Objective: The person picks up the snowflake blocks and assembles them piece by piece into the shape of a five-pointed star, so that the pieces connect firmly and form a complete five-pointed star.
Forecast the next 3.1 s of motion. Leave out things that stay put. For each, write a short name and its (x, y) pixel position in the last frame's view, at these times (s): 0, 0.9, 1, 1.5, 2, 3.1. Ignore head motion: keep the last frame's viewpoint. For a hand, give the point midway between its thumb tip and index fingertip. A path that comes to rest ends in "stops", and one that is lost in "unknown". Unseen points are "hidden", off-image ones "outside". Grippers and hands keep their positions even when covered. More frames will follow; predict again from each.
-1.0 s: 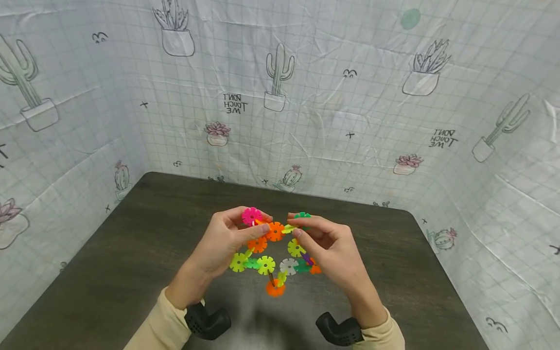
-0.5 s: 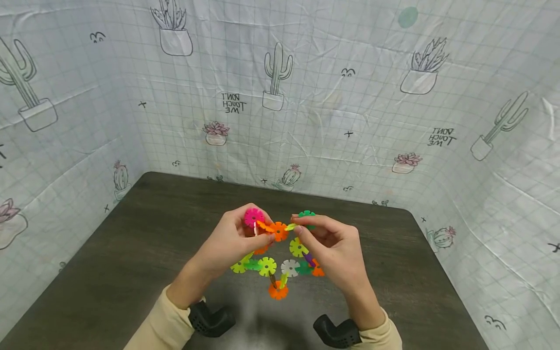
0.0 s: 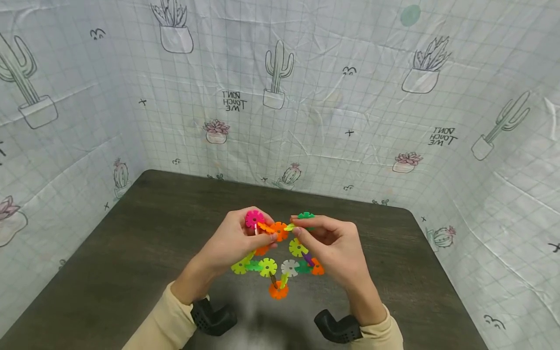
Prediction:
multicolored snowflake block star: (278, 253) (282, 259) (282, 258) (283, 260) (282, 259) (283, 240)
left hand: (286, 231) (291, 239) (292, 239) (293, 242) (295, 237) (296, 218)
right hand: (303, 229) (311, 243) (311, 244) (313, 247) (311, 243) (311, 220)

